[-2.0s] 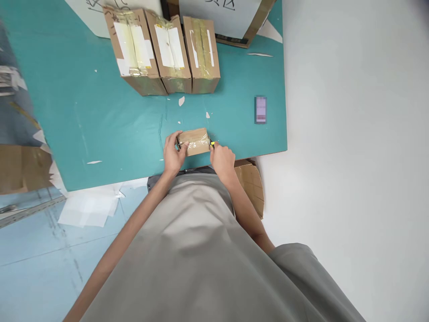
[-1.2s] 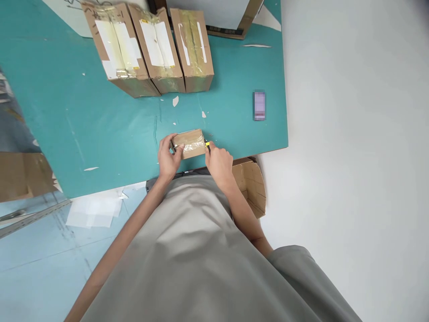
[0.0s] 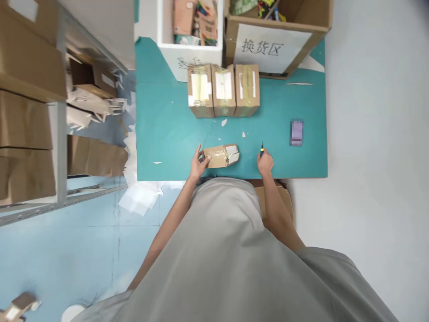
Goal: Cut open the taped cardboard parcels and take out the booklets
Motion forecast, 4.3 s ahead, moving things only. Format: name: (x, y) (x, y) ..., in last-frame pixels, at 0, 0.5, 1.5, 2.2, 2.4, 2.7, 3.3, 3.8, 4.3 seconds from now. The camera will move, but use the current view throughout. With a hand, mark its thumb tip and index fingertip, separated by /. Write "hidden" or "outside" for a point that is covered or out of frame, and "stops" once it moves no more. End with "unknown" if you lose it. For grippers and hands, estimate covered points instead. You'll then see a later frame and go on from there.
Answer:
small taped cardboard box: (220, 157) (206, 154) (210, 155) (208, 151) (208, 152) (212, 150) (216, 150) (212, 153) (213, 153)
yellow and black utility knife: (262, 151) (255, 157) stops
left hand: (211, 156)/(203, 146) (186, 156)/(188, 158) (206, 156)/(196, 151) (204, 156)/(196, 152) (203, 155)/(198, 153) (202, 155)/(198, 151) (204, 153)/(203, 139) (194, 148)/(192, 143) unknown
right hand: (261, 155)/(265, 150) (222, 151)/(221, 149) (221, 153)/(218, 151) (213, 152)/(212, 145) (213, 150)/(211, 144) (213, 140)/(218, 139) (218, 147)/(215, 146) (229, 159)/(225, 158) (233, 156)/(226, 154)

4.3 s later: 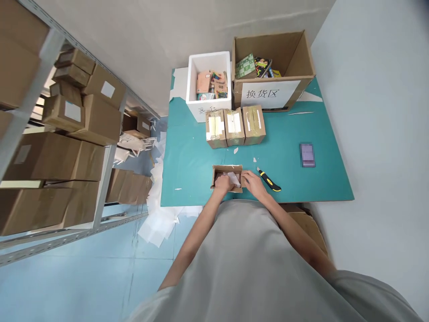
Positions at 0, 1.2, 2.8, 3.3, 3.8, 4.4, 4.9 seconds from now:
pink booklet: hidden hidden (166, 193) (184, 179) (184, 110) (202, 122) (203, 102)
right hand: (246, 180)/(239, 178) (220, 178)/(221, 182) (174, 197)/(182, 199) (191, 186)/(198, 189) (212, 125)/(218, 135) (201, 137)/(195, 119) (223, 117)/(222, 95)

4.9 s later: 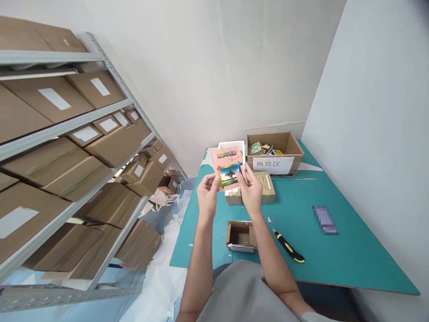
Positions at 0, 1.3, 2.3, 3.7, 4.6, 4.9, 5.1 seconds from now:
pink booklet: (229, 167) (233, 167) (242, 175) (229, 181) (242, 214) (243, 224) (233, 167)
left hand: (220, 176)/(221, 176) (231, 182)/(230, 178) (244, 192)/(242, 185) (210, 179)/(213, 179) (231, 217)/(234, 212) (229, 226)/(231, 222) (220, 178)/(217, 174)
right hand: (238, 174)/(238, 165) (231, 178)/(231, 172) (236, 176)/(230, 175) (241, 175)/(234, 184) (236, 211)/(235, 206) (239, 212)/(239, 206) (235, 180)/(240, 169)

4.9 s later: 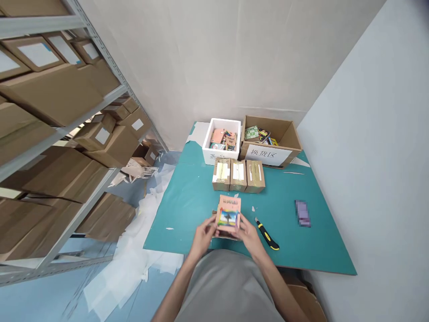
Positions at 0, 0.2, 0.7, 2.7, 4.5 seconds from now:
small taped cardboard box: (226, 233) (226, 233) (227, 226) (227, 209) (231, 210)
pink booklet: (229, 214) (227, 152) (221, 131) stops
left hand: (219, 224)/(219, 216) (216, 171)/(211, 163) (216, 223)/(207, 217) (217, 219)/(218, 218) (213, 222)/(213, 219)
right hand: (232, 210)/(232, 202) (234, 175)/(240, 161) (241, 220)/(248, 215) (241, 220)/(236, 225) (243, 221)/(238, 217)

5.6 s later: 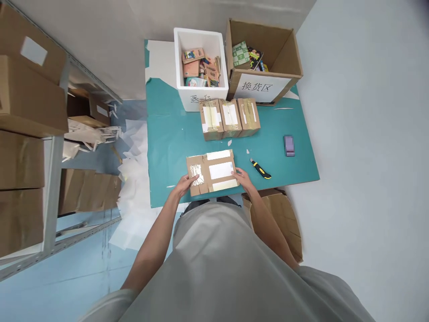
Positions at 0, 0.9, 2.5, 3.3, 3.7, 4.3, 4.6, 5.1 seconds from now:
small taped cardboard box: (212, 173) hidden (160, 128) stops
taped cardboard box with white labels: (212, 119) (212, 119) (204, 151) (208, 171) (211, 166) (210, 169) (212, 167) (212, 164)
right hand: (231, 172)/(231, 170) (228, 187)/(229, 188) (222, 157)/(220, 149) (229, 180)/(227, 172) (225, 174)/(224, 170) (229, 179)/(227, 177) (231, 169)/(230, 168) (232, 173)/(231, 169)

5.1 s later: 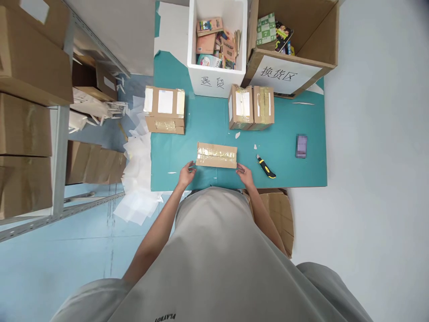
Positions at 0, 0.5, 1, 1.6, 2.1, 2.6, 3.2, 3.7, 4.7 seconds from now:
taped cardboard box with white labels: (217, 156) (217, 156) (216, 158) (215, 161) (232, 162) (221, 160) (196, 158) (210, 160) (216, 161)
left hand: (196, 168)/(195, 160) (198, 163)/(198, 159) (197, 172)/(198, 168) (196, 162)/(196, 159) (235, 176)/(238, 165) (207, 163)/(206, 161) (177, 161)/(177, 162) (195, 161)/(192, 159) (197, 161)/(196, 159)
right hand: (236, 168)/(235, 163) (235, 164)/(234, 160) (233, 171)/(232, 168) (233, 161)/(232, 160) (251, 162)/(249, 163) (239, 160)/(239, 161) (187, 161)/(185, 162) (226, 159)/(227, 158) (234, 162)/(235, 163)

